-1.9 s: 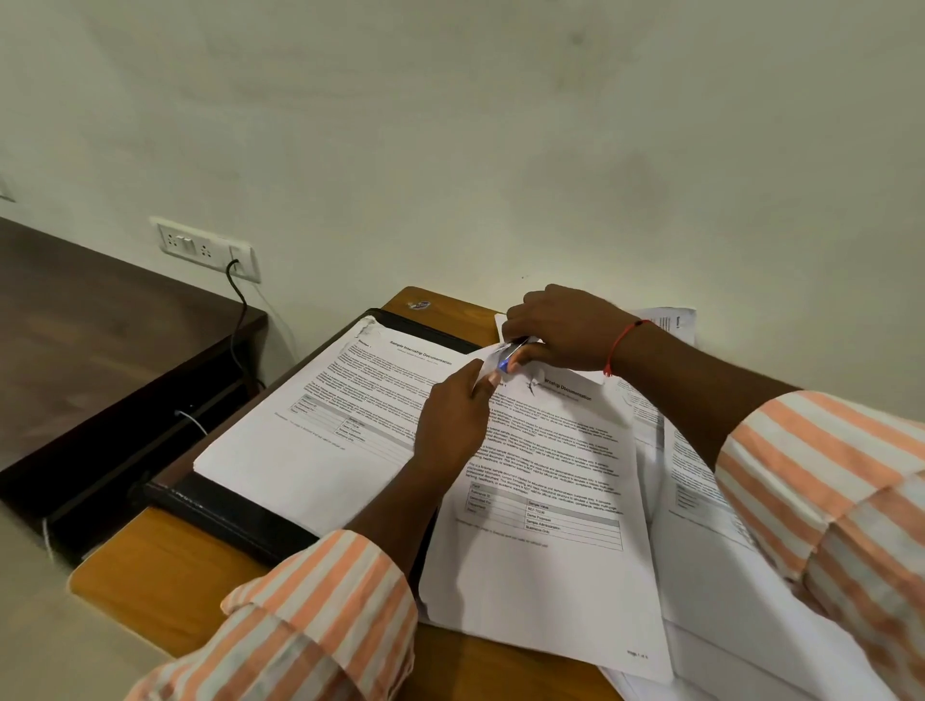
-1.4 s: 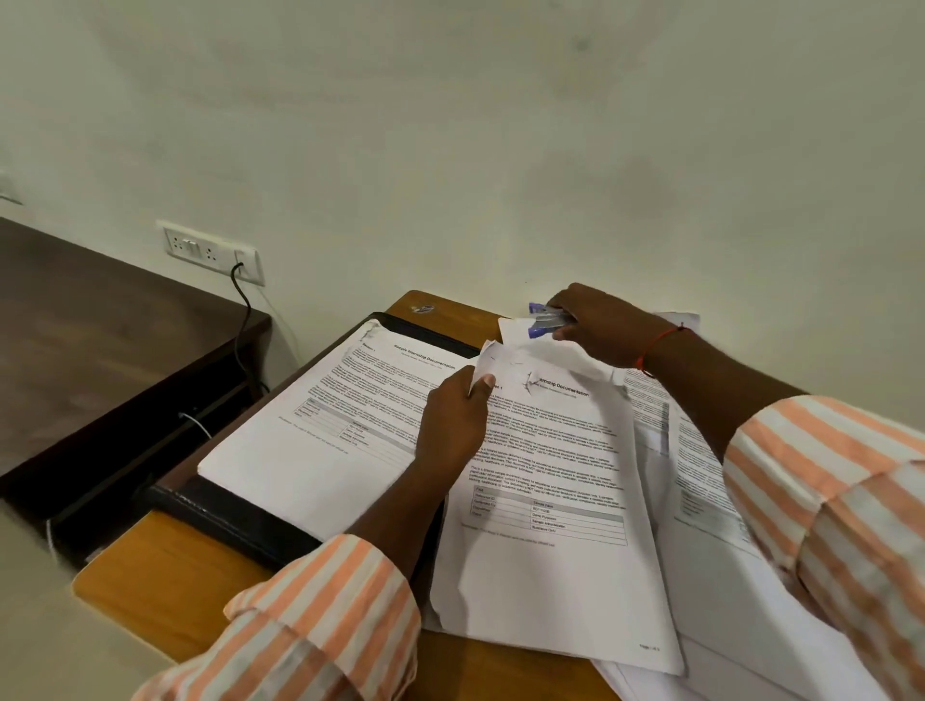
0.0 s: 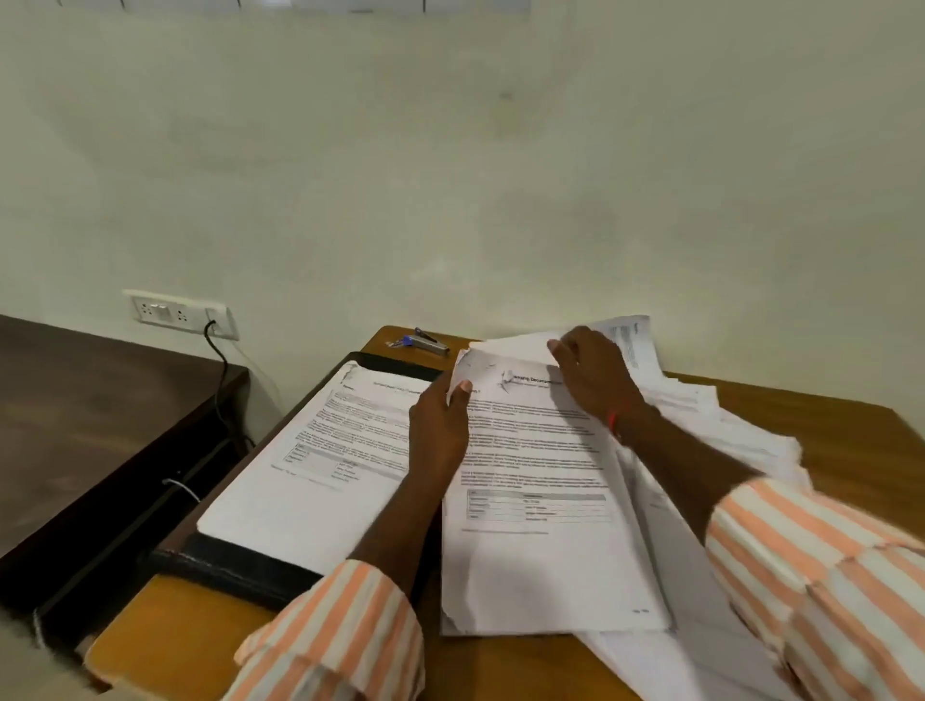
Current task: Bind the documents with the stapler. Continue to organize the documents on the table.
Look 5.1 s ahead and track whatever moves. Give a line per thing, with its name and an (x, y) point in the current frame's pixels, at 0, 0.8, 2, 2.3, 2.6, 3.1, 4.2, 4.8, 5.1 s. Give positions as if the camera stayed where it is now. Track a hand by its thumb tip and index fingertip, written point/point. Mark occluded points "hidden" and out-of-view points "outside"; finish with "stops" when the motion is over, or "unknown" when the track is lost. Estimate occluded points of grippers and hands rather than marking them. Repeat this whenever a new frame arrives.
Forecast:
stapled document set: (542, 484) (441, 459) (348, 460) stops
bunch of loose printed sheets: (737, 545) (737, 545) (769, 553) (721, 536) (693, 520) (686, 463) (750, 465) (730, 466) (744, 458)
left hand: (466, 377)/(468, 376) (389, 428)/(378, 419) (516, 425)/(492, 393) (633, 464)/(598, 437) (629, 466)/(607, 456) (593, 426)/(585, 452) (602, 452)/(559, 426) (607, 438)/(611, 427) (599, 437)/(573, 427)
right hand: (554, 343)/(564, 354) (511, 472)/(510, 476) (627, 458)/(652, 433) (771, 504)/(838, 528) (731, 492)/(773, 482) (764, 463)/(767, 452) (828, 476)/(833, 457) (794, 468)/(794, 436) (818, 465)/(836, 445)

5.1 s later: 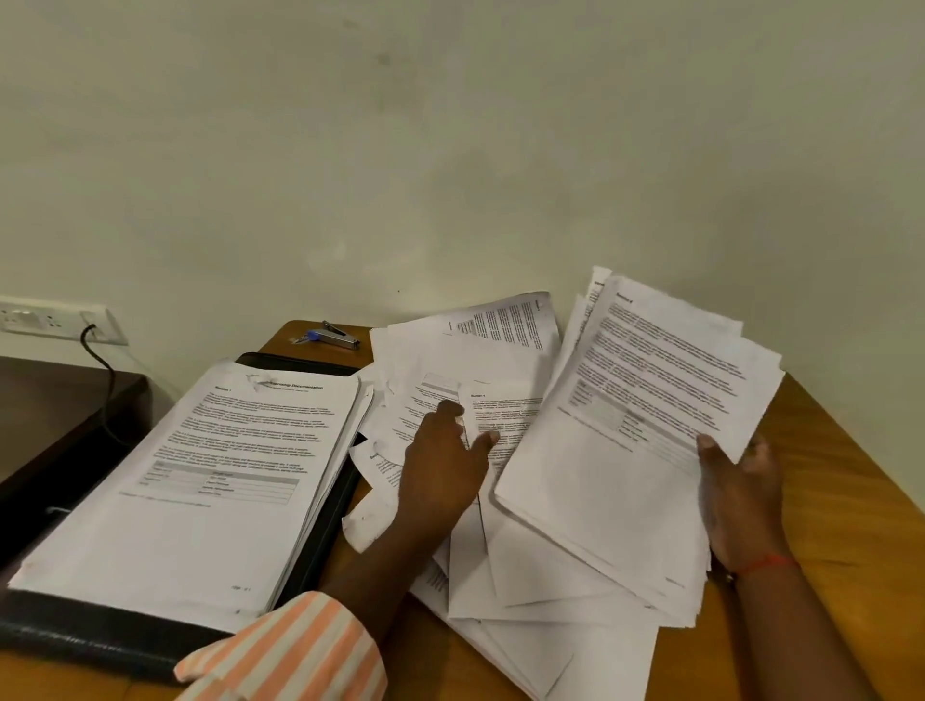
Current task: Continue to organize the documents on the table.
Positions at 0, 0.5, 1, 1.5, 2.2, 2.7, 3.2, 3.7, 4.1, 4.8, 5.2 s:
bunch of loose printed sheets: (636, 434) (603, 456) (671, 422) (676, 420) (685, 419) (695, 416) (703, 415) (705, 415) (711, 411) (722, 412) (701, 409)
loose printed sheet: hidden hidden (489, 417) (469, 414) (456, 388) (460, 385) (479, 396) (464, 386) (467, 385) (505, 404) (454, 343)
left hand: (494, 425)/(471, 417) (501, 416)/(484, 395) (429, 443)/(461, 408) (427, 475)/(454, 447) (479, 460)/(492, 446) (465, 418)/(467, 430) (443, 415)/(455, 413) (526, 480)/(528, 452) (538, 489)/(523, 474) (460, 387)/(475, 396) (397, 398)/(408, 388)
right hand: (697, 435)/(715, 413) (661, 447)/(652, 419) (721, 444)/(738, 418) (723, 448)/(743, 426) (728, 448)/(747, 421) (736, 447)/(760, 422) (747, 447)/(769, 427) (746, 447)/(770, 428) (751, 450)/(776, 430) (750, 450)/(776, 432) (737, 448)/(758, 430)

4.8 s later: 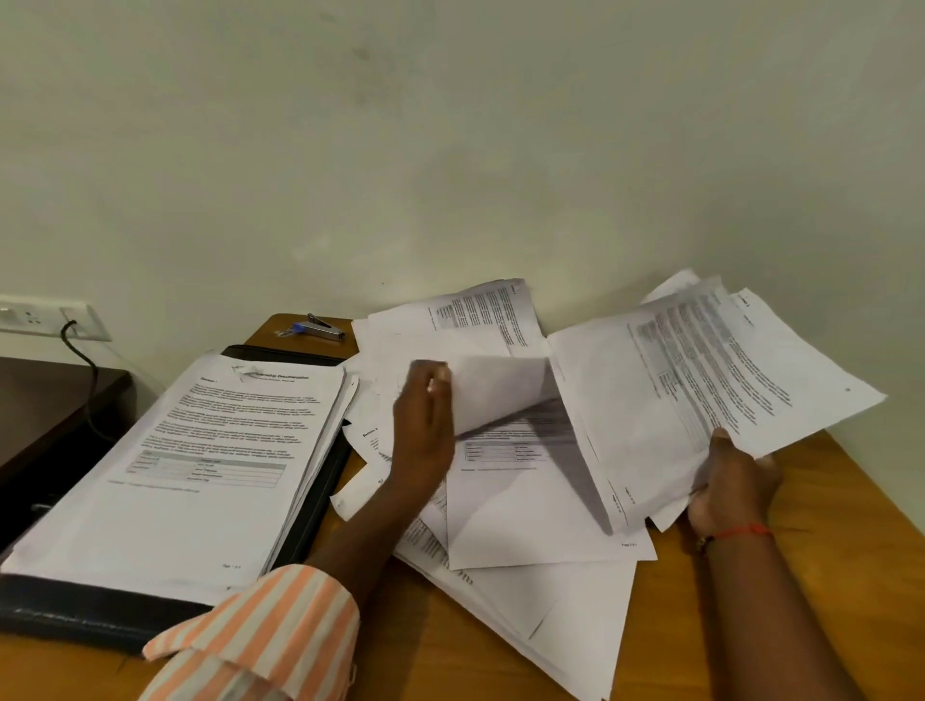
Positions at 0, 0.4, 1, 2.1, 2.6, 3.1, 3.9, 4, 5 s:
bunch of loose printed sheets: (691, 393) (671, 391) (689, 394) (675, 394) (739, 378) (625, 424) (568, 448) (568, 443) (592, 411)
loose printed sheet: (484, 387) (435, 331) (430, 392) (377, 315) (510, 366) (438, 383) hidden hidden hidden
left hand: (441, 372)/(455, 380) (381, 385)/(391, 376) (484, 438)/(485, 445) (295, 349)/(294, 345) (461, 399)/(470, 392) (443, 420)/(405, 400) (491, 410)/(493, 404) (460, 401)/(468, 394) (432, 383)/(438, 378)
right hand: (716, 427)/(740, 410) (704, 427)/(723, 409) (715, 427)/(736, 410) (715, 428)/(735, 410) (734, 424)/(718, 409) (633, 433)/(637, 415) (601, 446)/(631, 416) (611, 443)/(645, 414) (643, 424)/(661, 399)

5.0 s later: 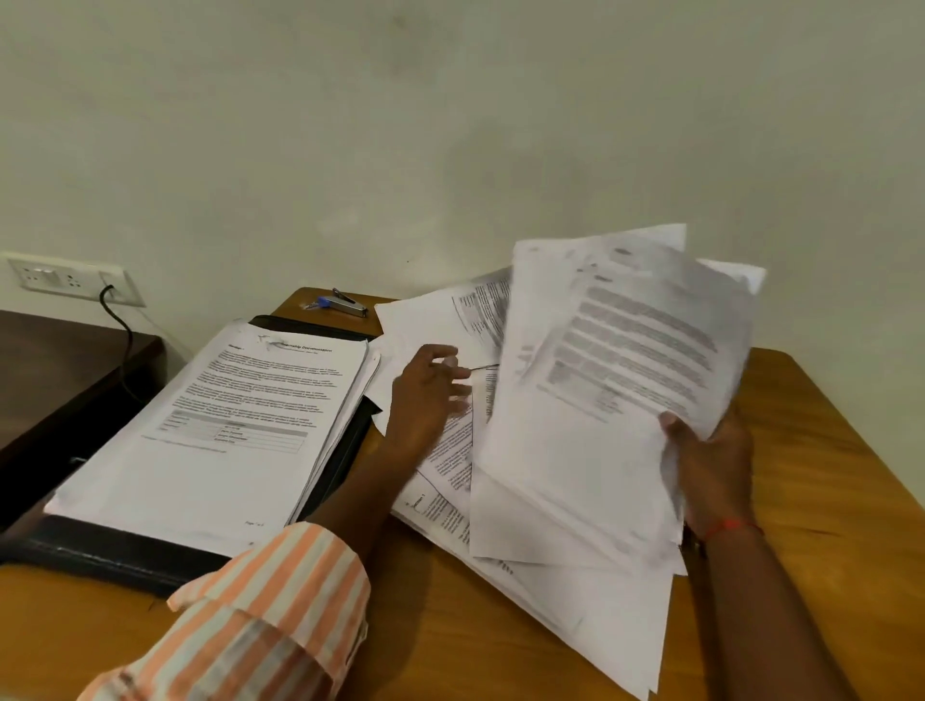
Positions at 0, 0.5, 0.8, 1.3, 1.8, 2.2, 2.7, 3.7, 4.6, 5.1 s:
bunch of loose printed sheets: (614, 397) (692, 404) (581, 442) (661, 425) (647, 411) (577, 436) (621, 410) (608, 553) stops
sheaf of pages with title sheet: (556, 593) (556, 593) (556, 593) (556, 593) (556, 593) (540, 574) (521, 552) (516, 373) (581, 401) (604, 395)
left hand: (453, 362)/(459, 357) (499, 429)/(475, 386) (494, 386)/(484, 366) (388, 372)/(389, 359) (431, 381)/(427, 370) (436, 343)/(436, 336) (460, 452)/(410, 453) (447, 352)/(439, 345) (451, 373)/(454, 372) (444, 374)/(452, 374)
right hand: (665, 414)/(686, 390) (719, 434)/(741, 420) (631, 435)/(625, 403) (716, 445)/(725, 435) (686, 428)/(694, 409) (626, 428)/(626, 397) (677, 423)/(688, 407) (710, 384)/(662, 383) (662, 417)/(661, 396) (675, 418)/(677, 398)

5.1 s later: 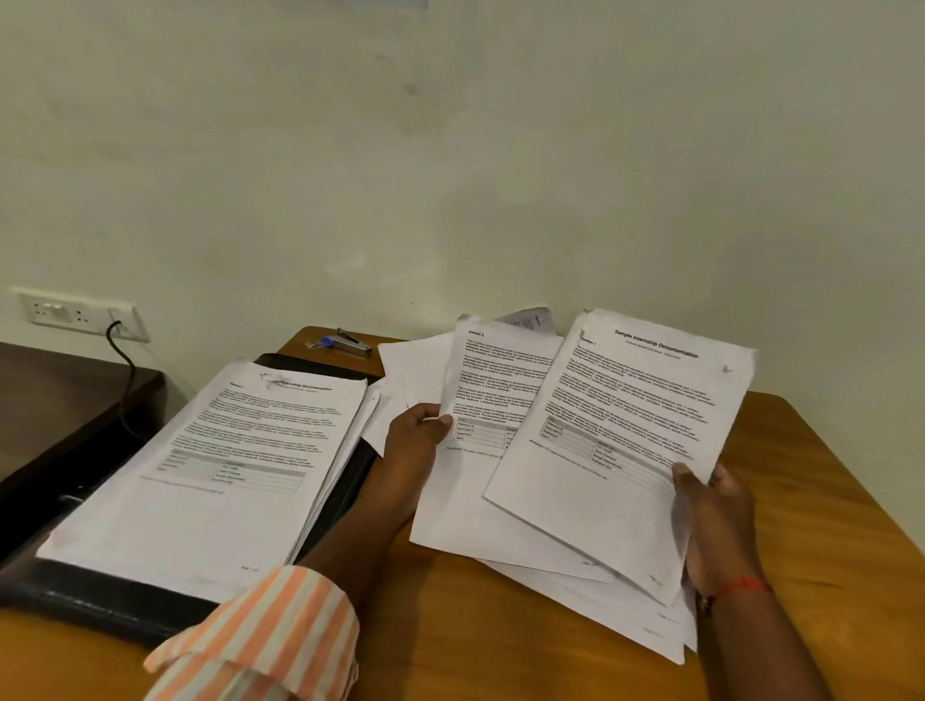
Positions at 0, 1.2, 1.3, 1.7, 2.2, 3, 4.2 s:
bunch of loose printed sheets: (614, 604) (583, 496) (582, 496) (586, 502) (577, 505) (507, 531) (507, 531)
sheaf of pages with title sheet: (607, 448) (448, 380) (444, 372) (440, 368) (442, 367) (449, 358) (494, 399)
loose printed sheet: hidden hidden hidden hidden hidden (622, 459) (707, 408)
left hand: (446, 417)/(455, 416) (398, 406)/(393, 385) (399, 404)/(393, 391) (400, 402)/(396, 399) (400, 400)/(393, 392) (399, 393)/(399, 376) (445, 425)/(447, 413)
right hand: (676, 465)/(677, 444) (624, 487)/(678, 500) (623, 493)/(677, 498) (645, 501)/(668, 499) (639, 482)/(634, 487) (608, 491)/(607, 468) (781, 471)/(780, 472)

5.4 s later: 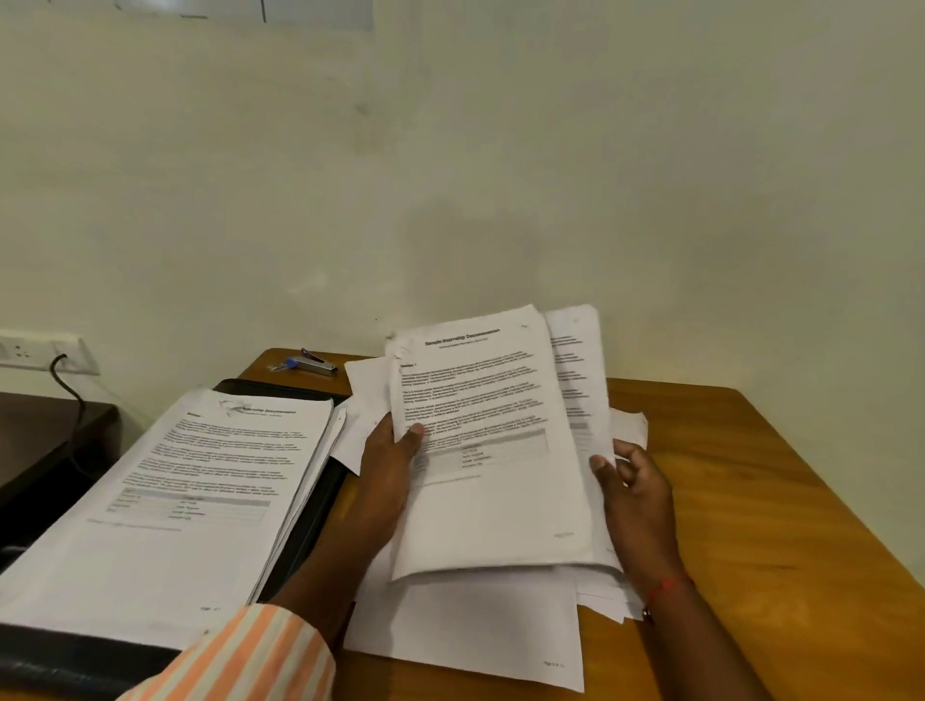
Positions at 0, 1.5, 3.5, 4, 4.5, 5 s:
bunch of loose printed sheets: (477, 607) (477, 607) (554, 521) (491, 562) stops
sheaf of pages with title sheet: (488, 441) (512, 410) (351, 352) (358, 343) (399, 324) (412, 366)
loose printed sheet: hidden hidden hidden (558, 439) (587, 397) (646, 434)
left hand: (417, 426)/(426, 409) (441, 424)/(433, 407) (377, 423)/(383, 431) (378, 418)/(386, 422) (405, 408)/(430, 406) (414, 438)/(420, 436)
right hand: (597, 456)/(599, 442) (561, 464)/(567, 440) (630, 496)/(623, 477) (575, 498)/(627, 498) (636, 464)/(641, 461) (731, 452)/(726, 444)

